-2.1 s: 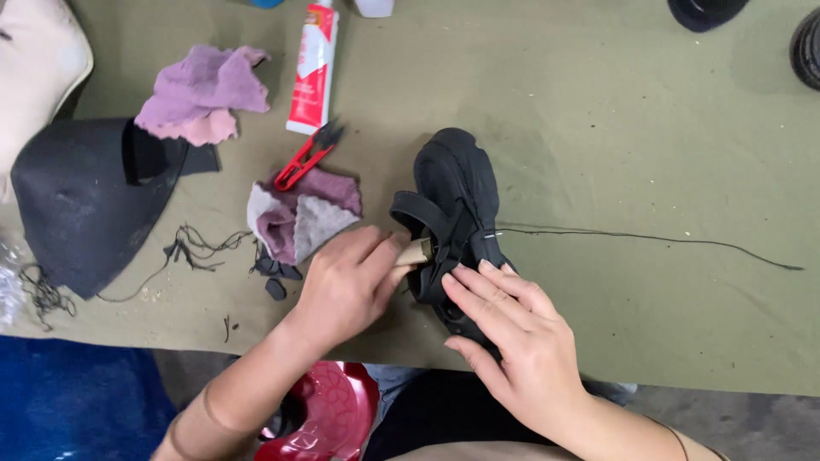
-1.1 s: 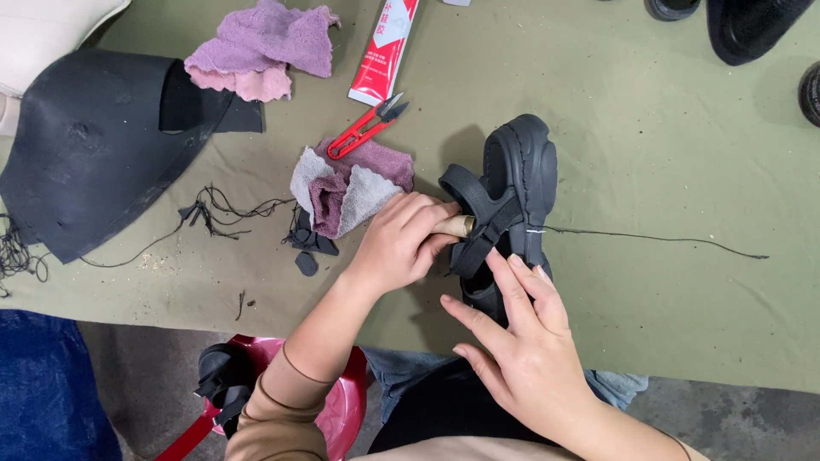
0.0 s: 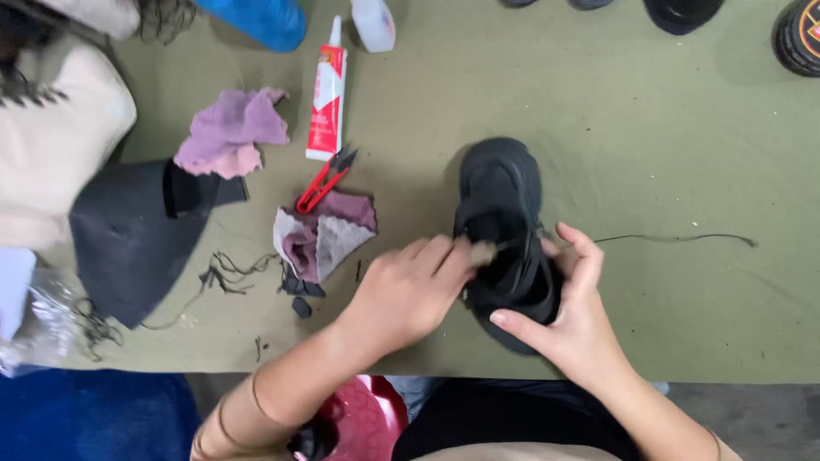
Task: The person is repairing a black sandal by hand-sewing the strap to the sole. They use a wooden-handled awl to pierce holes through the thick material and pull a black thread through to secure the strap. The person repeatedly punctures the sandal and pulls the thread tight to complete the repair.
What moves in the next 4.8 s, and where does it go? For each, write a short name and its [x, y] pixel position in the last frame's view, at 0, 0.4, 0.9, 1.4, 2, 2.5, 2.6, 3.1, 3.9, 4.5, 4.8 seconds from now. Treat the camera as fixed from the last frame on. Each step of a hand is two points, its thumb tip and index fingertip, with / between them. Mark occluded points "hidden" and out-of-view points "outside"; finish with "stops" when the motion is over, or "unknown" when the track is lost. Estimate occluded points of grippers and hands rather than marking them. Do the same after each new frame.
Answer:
black strapped sandal: [506, 243] [530, 193] [502, 207] [501, 197] [495, 202] stops
wooden-handled awl: [482, 254] [510, 250] hidden hidden [470, 251] [487, 252] [474, 258] [479, 261] [481, 247] stops
left hand: [471, 271]/[465, 249] [501, 277]/[492, 256] [488, 260]/[490, 233] [486, 251]/[495, 229] [465, 239]/[479, 210] [476, 247]/[488, 211] [471, 243]/[489, 213] [471, 243]/[492, 217] [479, 252]/[486, 221] [487, 255]/[488, 222] [474, 251]/[485, 219]
right hand: [497, 318]/[562, 234] [575, 262]/[580, 198] [531, 231]/[560, 196] [532, 222]/[559, 191] [528, 224]/[551, 191] [532, 221]/[556, 189] [533, 223]/[556, 190] [534, 221]/[555, 188] [528, 224]/[552, 192] [527, 221]/[549, 190] [529, 221]/[545, 189]

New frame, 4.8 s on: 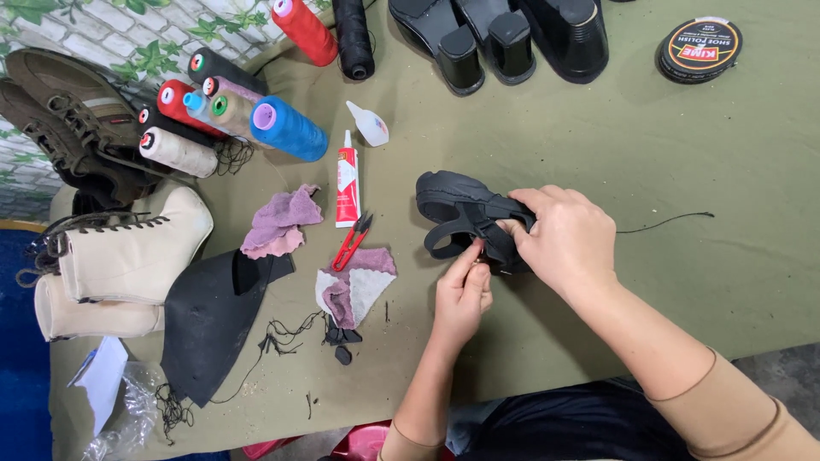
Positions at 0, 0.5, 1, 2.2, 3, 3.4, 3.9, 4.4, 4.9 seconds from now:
black strapped sandal: [479, 216] [526, 240] [540, 225] [515, 247] [514, 250] [513, 250] [518, 234] [518, 240] [518, 231]
wooden-handled awl: [479, 261] hidden hidden hidden hidden [500, 231] [494, 239] [473, 283] [489, 250]
left hand: [478, 266]/[481, 239] [494, 263]/[508, 235] [498, 247]/[516, 215] [502, 261]/[504, 225] [503, 253]/[509, 223] [500, 233]/[500, 225] [488, 247]/[494, 225] [485, 291]/[473, 270] [487, 262]/[493, 230]
right hand: [510, 226]/[517, 201] [549, 274]/[557, 220] [574, 275]/[573, 224] [564, 295]/[544, 247] [566, 302]/[544, 248] [554, 293]/[543, 252] [562, 268]/[546, 238] [566, 265]/[547, 241] [572, 270]/[560, 237]

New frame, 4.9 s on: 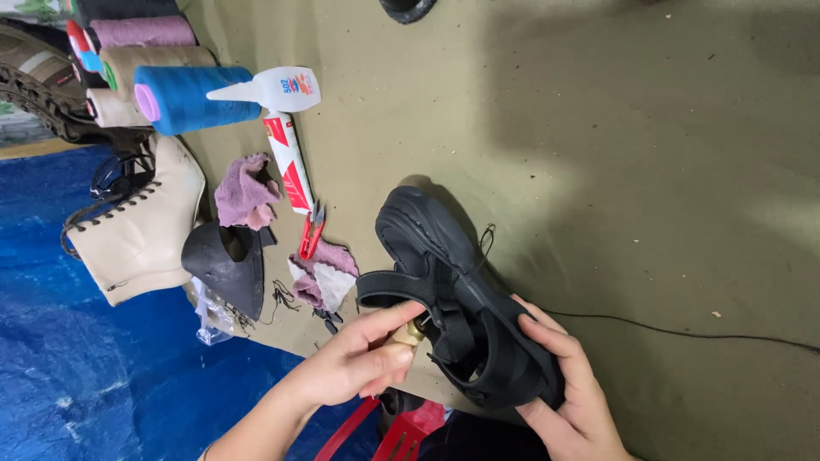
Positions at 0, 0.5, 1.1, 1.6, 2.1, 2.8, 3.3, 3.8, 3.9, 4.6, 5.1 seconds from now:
black strapped sandal: [461, 301] [464, 296] [463, 291] [463, 292] [461, 292] [458, 290] [427, 305] [400, 313] stops
wooden-handled awl: [409, 334] [410, 328] [418, 313] [419, 307] [424, 300] [416, 309] [385, 317] [376, 311] [377, 312] [384, 314] [379, 303]
long black thread: [660, 329] [660, 329] [660, 329] [660, 329] [660, 329] [660, 329] [660, 329] [566, 236] [591, 239] [524, 228] [580, 252]
left hand: [403, 351]/[423, 300] [416, 340]/[433, 294] [428, 326]/[440, 279] [431, 321]/[439, 283] [434, 313]/[441, 282] [426, 322]/[424, 296] [392, 323]/[377, 334] [380, 318]/[374, 321] [380, 321]/[378, 322] [385, 324]/[378, 316] [383, 304]/[372, 297]
right hand: [512, 386]/[520, 321] [506, 388]/[518, 311] [509, 384]/[512, 307] [508, 386]/[507, 309] [508, 386]/[505, 311] [504, 390]/[499, 316] [492, 411]/[504, 347] [464, 307]/[478, 316] [489, 314]/[501, 323] [335, 291]/[358, 266] [444, 306]/[438, 285]

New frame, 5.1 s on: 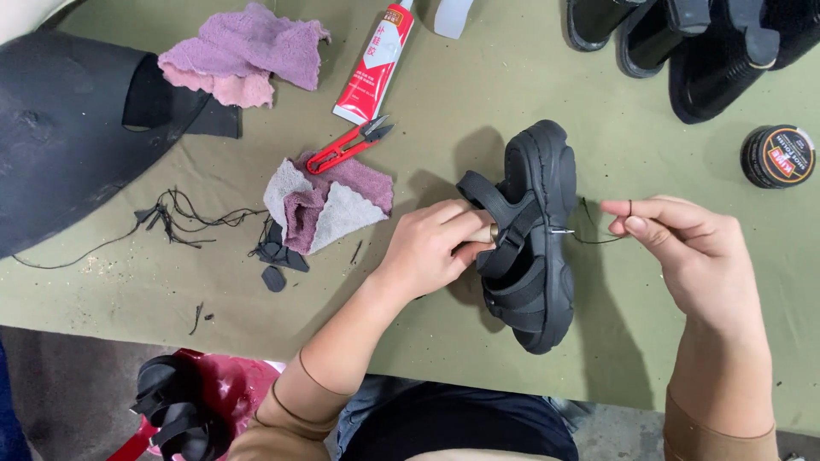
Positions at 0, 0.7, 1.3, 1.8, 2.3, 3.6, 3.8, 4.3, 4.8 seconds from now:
black strapped sandal: [533, 238] [532, 236] [530, 235] [530, 235] [531, 235] [536, 230] [531, 221] [521, 211] [551, 178]
wooden-handled awl: [486, 233] [486, 231] [486, 230] [486, 230] [487, 231] [492, 231] [495, 225] [513, 213] [532, 200]
long black thread: [602, 239] [609, 242] [590, 234] [592, 231] [577, 217] [569, 197] [569, 185] [599, 202] hidden
left hand: [486, 237]/[485, 225] [477, 240]/[477, 226] [474, 240]/[481, 222] [473, 241]/[482, 223] [475, 240]/[485, 220] [482, 247]/[491, 224] [486, 237]/[491, 221] [487, 245]/[488, 223] [545, 215]/[524, 201]
right hand: [629, 223]/[615, 211] [644, 223]/[626, 221] [607, 220]/[597, 229] [606, 231]/[625, 210] [578, 223]/[591, 228] [605, 225]/[568, 222] [614, 234]/[564, 211] [538, 240]/[567, 210] [583, 192]/[597, 170]

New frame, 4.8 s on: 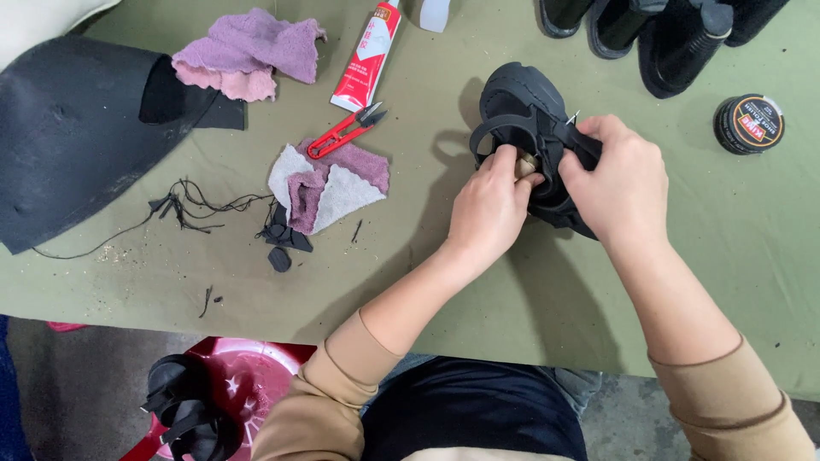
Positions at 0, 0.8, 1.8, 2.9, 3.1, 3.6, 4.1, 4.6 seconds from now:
black strapped sandal: [541, 147] [543, 146] [519, 158] [516, 158] [513, 161] [514, 161] [562, 149] [567, 152]
wooden-handled awl: [524, 166] [528, 173] [500, 193] [498, 197] [495, 204] [492, 197] [479, 227] [467, 236]
left hand: [537, 178]/[517, 169] [525, 188]/[512, 186] [509, 199]/[505, 213] [506, 211]/[483, 214] [502, 206]/[502, 219] [501, 213]/[476, 214] [484, 236]/[467, 254] [474, 247]/[450, 257]
right hand: [571, 156]/[583, 136] [569, 165]/[596, 150] [552, 172]/[572, 154] [548, 171]/[563, 150] [547, 170]/[562, 151] [549, 173]/[564, 152] [604, 149]/[604, 139] [596, 154]/[596, 130]

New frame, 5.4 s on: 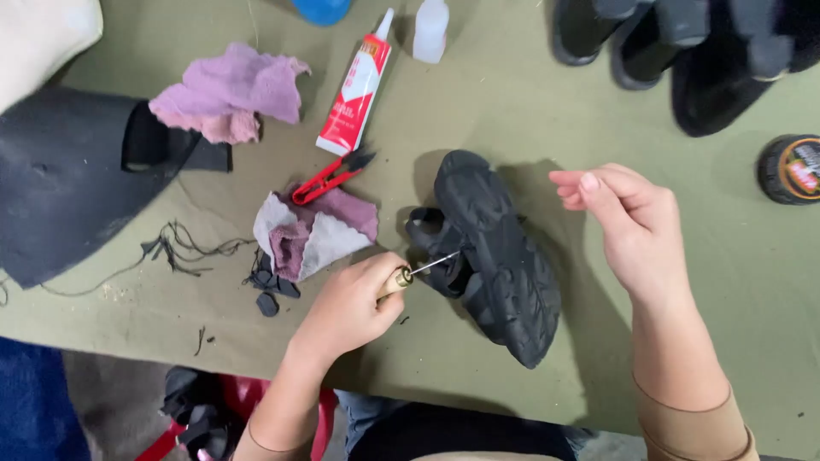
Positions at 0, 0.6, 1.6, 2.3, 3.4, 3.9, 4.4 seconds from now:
black strapped sandal: [493, 256] [498, 253] [538, 264] [577, 235] [649, 215] [632, 220] [635, 217]
wooden-handled awl: [401, 277] [330, 292] [502, 168] [537, 112] hidden hidden hidden
long black thread: [536, 192] [496, 228] [601, 205] [728, 187] [734, 204] stops
left hand: [386, 294]/[394, 285] [346, 305]/[338, 299] [514, 191]/[516, 166] [546, 133]/[526, 106] [609, 160]/[605, 188] [597, 179]/[597, 180] [571, 167]/[582, 189]
right hand: [582, 178]/[556, 180] [512, 233]/[508, 228] [649, 175]/[641, 192] [707, 179]/[699, 189] [714, 202]/[705, 207] stops

